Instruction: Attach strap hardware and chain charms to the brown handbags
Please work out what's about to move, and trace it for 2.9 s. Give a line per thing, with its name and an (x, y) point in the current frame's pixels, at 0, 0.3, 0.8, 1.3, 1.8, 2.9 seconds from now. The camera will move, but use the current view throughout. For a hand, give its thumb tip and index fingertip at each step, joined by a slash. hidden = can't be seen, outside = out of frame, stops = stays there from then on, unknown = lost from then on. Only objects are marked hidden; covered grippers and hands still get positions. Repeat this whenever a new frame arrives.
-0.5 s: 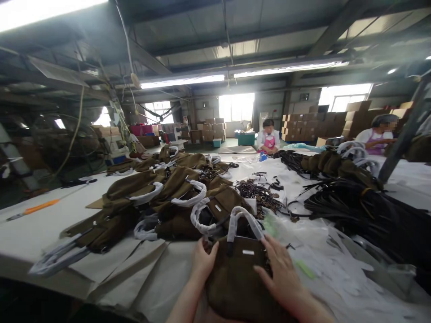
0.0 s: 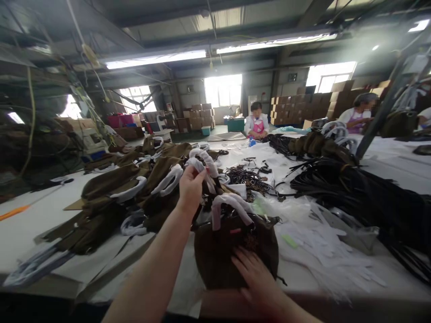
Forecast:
brown handbag with chain charm: (234, 251) (224, 258) (222, 286) (256, 283) (249, 265) (249, 265)
brown handbag with white-wrapped handles: (207, 188) (191, 203) (193, 197) (20, 275) hidden outside
left hand: (206, 171)/(205, 171) (188, 161)/(182, 163) (180, 162)/(162, 163) outside outside outside
right hand: (248, 284)/(232, 260) (244, 285)/(233, 255) (244, 246)/(245, 244) (263, 227)/(270, 231) outside outside

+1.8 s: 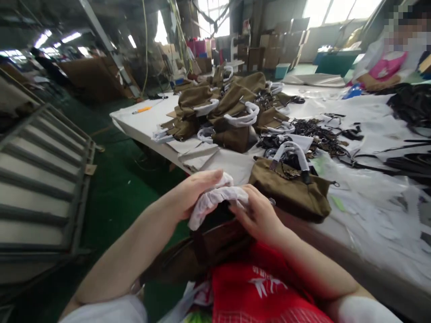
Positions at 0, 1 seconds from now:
brown handbag with white-wrapped handles: (200, 251) (224, 246)
left hand: (225, 171)/(221, 188) (211, 212)/(212, 207)
right hand: (235, 208)/(231, 193) (226, 280)/(221, 285)

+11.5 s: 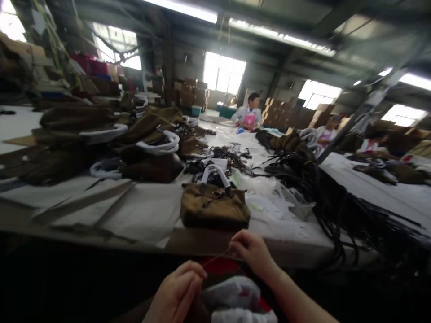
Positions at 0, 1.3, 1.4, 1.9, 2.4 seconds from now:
brown handbag with white-wrapped handles: (212, 301) outside stops
left hand: (197, 284)/(197, 307) (185, 272)/(192, 299) stops
right hand: (230, 245)/(231, 248) (202, 284)/(211, 293) (205, 282)/(213, 292) (211, 282)/(217, 290) (210, 282)/(216, 290)

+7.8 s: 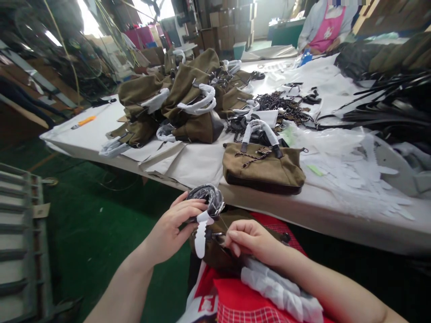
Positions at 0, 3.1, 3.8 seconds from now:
brown handbag with white-wrapped handles: (232, 247) (247, 255) (247, 255)
coiled black strap with metal clasps: (205, 203) (236, 218) (236, 226)
left hand: (197, 221)/(207, 220) (239, 232)/(239, 240) (244, 238)/(242, 246)
right hand: (227, 231)/(227, 246) (242, 223)/(245, 217) (243, 225)/(243, 220)

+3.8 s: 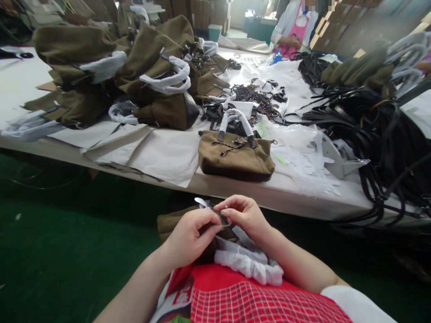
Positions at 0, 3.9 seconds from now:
brown handbag with white-wrapped handles: (205, 240) (197, 223)
coiled black strap with metal clasps: (214, 215) (148, 288)
left hand: (222, 225)/(220, 234) (135, 296)/(136, 278)
right hand: (222, 213)/(221, 208) (225, 224)/(214, 216)

